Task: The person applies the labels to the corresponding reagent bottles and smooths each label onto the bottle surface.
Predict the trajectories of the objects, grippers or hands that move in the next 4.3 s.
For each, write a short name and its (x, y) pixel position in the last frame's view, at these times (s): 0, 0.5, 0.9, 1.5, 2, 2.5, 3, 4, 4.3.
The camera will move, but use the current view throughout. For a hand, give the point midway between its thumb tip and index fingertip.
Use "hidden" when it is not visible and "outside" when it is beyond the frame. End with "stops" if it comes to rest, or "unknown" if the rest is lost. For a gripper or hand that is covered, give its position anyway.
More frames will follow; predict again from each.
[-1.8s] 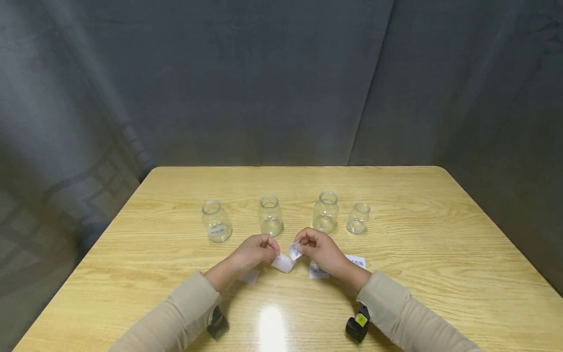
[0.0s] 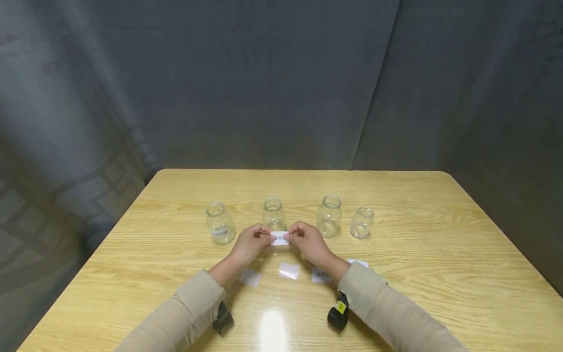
left hand: (275, 238) (272, 235) (270, 233) (269, 231) (268, 230) (266, 221) stops
right hand: (288, 238) (286, 233) (284, 233) (283, 230) (282, 229) (280, 219) (280, 221) (281, 222) (284, 224)

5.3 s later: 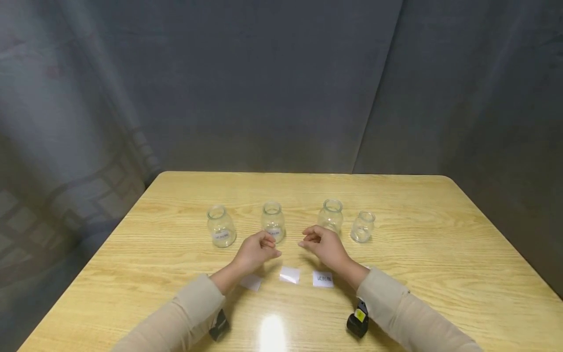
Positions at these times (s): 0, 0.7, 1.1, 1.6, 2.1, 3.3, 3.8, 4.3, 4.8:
white printed label: (323, 280) (323, 280) (323, 280) (323, 279) (323, 279) (323, 262) (321, 251) (323, 245) (323, 250)
left hand: (280, 250) (302, 260) (312, 266) (317, 273) (319, 276) (321, 264) (319, 250) (318, 242) (317, 249)
right hand: (304, 241) (315, 256) (325, 263) (328, 278) (330, 282) (331, 261) (328, 249) (326, 244) (326, 249)

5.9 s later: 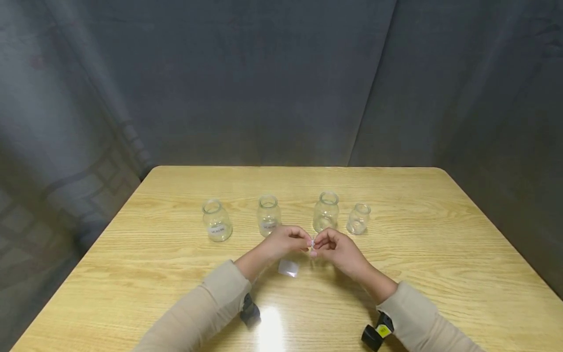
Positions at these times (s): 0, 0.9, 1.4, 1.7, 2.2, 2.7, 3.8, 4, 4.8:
white printed label: (313, 248) (318, 251) (318, 253) (318, 255) (328, 253) (334, 251) (329, 239) (328, 235) (325, 225)
white label backing paper: hidden (314, 252) (310, 251) (309, 252) (312, 253) (317, 262) (315, 270) stops
left hand: (314, 246) (313, 250) (308, 248) (309, 249) (311, 250) (318, 261) (325, 240) (325, 236) (323, 226)
right hand: (316, 251) (322, 252) (321, 255) (323, 258) (336, 252) (341, 250) (339, 239) (340, 234) (337, 226)

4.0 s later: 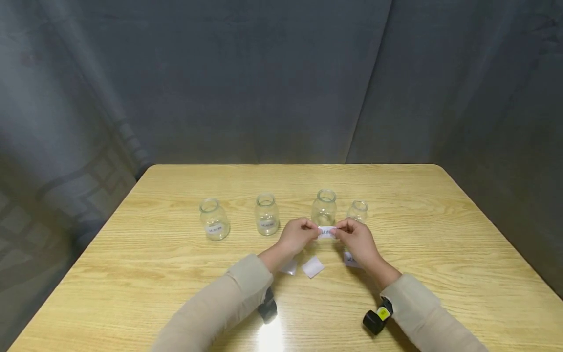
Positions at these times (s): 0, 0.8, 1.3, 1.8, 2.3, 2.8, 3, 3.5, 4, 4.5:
white printed label: (326, 233) (323, 223) stops
left hand: (323, 233) (321, 224) (319, 223) (316, 222) (316, 215) (317, 217) (317, 216) (315, 217) (322, 240) (336, 251)
right hand: (337, 232) (334, 223) (333, 224) (333, 213) (332, 216) (331, 218) (332, 217) (337, 220) (349, 235) (358, 258)

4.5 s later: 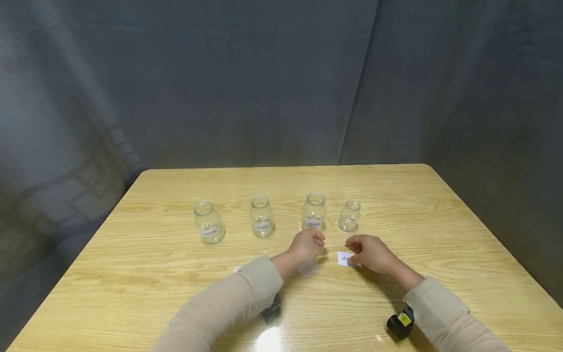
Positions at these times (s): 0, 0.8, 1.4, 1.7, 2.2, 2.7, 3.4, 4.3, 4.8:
white printed label: (347, 259) (346, 258) (345, 252) (345, 248) (345, 245) (345, 245) (340, 243) (336, 254) (339, 254)
left hand: (330, 250) (342, 256) (342, 248) (341, 245) (339, 242) (338, 243) (335, 244) (340, 253) (331, 250)
right hand: (351, 256) (353, 261) (349, 249) (346, 248) (345, 243) (345, 243) (348, 241) (339, 252) (343, 254)

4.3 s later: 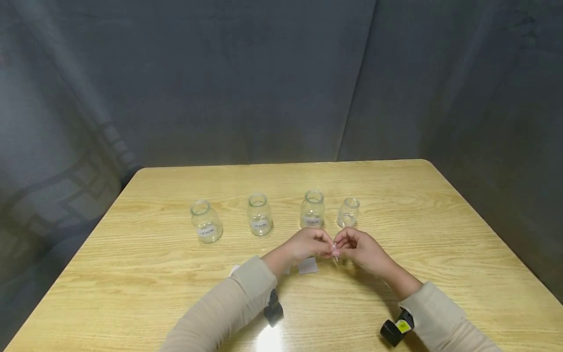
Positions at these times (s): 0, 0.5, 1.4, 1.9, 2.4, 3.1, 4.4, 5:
white printed label: (335, 252) (338, 253) (354, 245) (350, 243) (348, 241) (351, 232) (353, 227) (354, 225)
white label backing paper: (334, 253) (331, 251) (332, 252) (333, 274) stops
left hand: (339, 252) (330, 248) (332, 251) (341, 248) (345, 241) (348, 233) (351, 229) (350, 227)
right hand: (338, 250) (342, 252) (361, 243) (357, 240) (353, 237) (361, 233) (365, 226) (365, 225)

